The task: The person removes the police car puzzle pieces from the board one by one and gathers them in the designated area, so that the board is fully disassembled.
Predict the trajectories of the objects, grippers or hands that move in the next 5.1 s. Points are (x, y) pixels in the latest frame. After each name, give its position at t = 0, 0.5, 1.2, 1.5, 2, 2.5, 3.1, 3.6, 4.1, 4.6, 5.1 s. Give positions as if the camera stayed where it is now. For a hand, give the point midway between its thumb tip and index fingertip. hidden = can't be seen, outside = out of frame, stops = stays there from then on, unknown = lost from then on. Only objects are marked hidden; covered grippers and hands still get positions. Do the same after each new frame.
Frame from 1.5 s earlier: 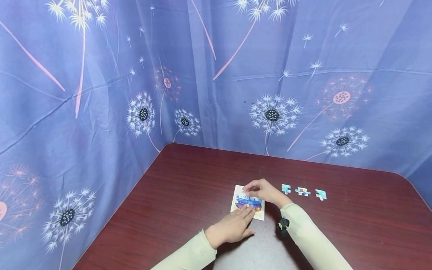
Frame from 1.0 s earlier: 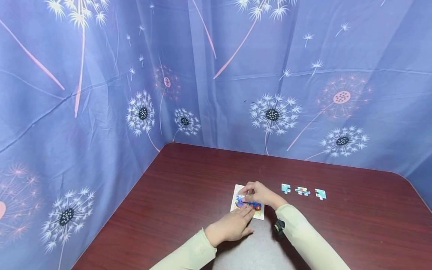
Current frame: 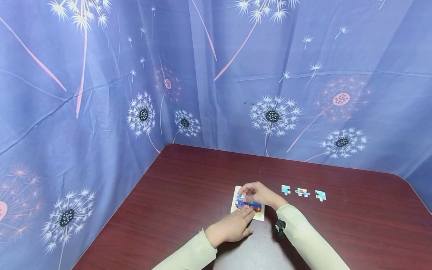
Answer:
puzzle piece with dark blue car hood: (241, 200) (241, 200) (241, 198) (243, 196) (250, 189) (265, 188) (280, 194) (287, 201) stops
right hand: (244, 198) (244, 196) (245, 195) (247, 191) (253, 187) (269, 186) (284, 192) (291, 199) stops

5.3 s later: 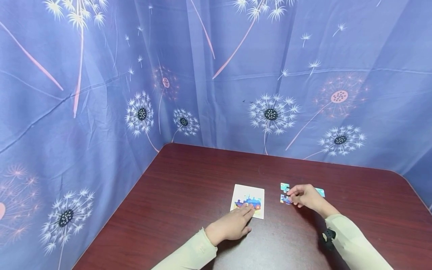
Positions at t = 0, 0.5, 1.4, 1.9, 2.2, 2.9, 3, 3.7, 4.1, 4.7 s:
blue and white puzzle piece with car door: (249, 200) (249, 200) (249, 200) (249, 200) (249, 200) (249, 199) (249, 199) (249, 197) (253, 193) (267, 187)
right hand: (291, 198) (287, 191) (253, 195) (253, 198) (253, 198) (253, 198) (253, 197) (252, 192) (257, 188) (271, 182)

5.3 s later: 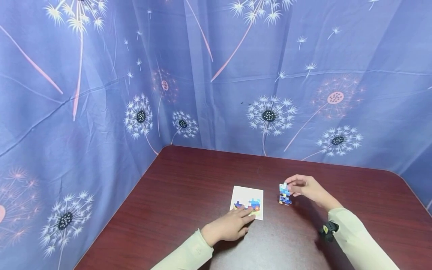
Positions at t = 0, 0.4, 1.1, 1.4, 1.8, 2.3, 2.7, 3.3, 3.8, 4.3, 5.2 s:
blue and white puzzle piece with car door: (285, 190) (297, 196) (302, 202) stops
right hand: (289, 185) (301, 190) (306, 198) (306, 199) (306, 199) (306, 199) (305, 198) (300, 191) (283, 186) (262, 191) (257, 203)

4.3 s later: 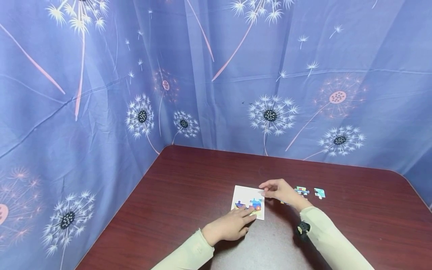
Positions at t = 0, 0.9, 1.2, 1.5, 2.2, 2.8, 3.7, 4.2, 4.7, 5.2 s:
light blue puzzle piece with car rear: (257, 202) (257, 202) (256, 202) (256, 201) (256, 200) (268, 193) (307, 194) (319, 201) (321, 205) (321, 204)
right hand: (263, 191) (259, 202) (259, 203) (259, 201) (260, 198) (272, 189) (311, 190) (323, 199) (326, 202) (326, 203)

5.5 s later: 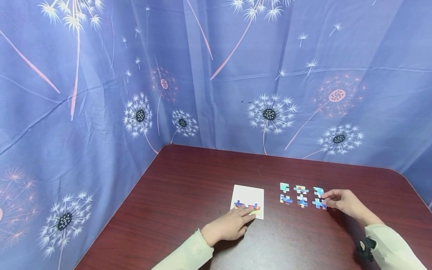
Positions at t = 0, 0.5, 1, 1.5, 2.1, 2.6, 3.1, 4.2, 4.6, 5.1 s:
right hand: (326, 202) (326, 201) (323, 192) (293, 182) (258, 186) (246, 196) (244, 202) (243, 203) (243, 203) (243, 196)

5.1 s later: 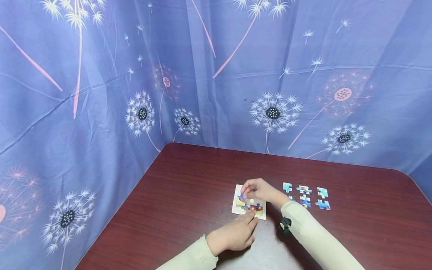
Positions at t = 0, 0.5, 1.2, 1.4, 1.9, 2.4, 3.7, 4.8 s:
yellow and blue corner puzzle piece: (242, 201) (254, 194) (276, 196) (281, 199) (289, 208) (289, 213) stops
right hand: (245, 196) (257, 189) (279, 191) (285, 194) (294, 204) (295, 209) (293, 209) (257, 196)

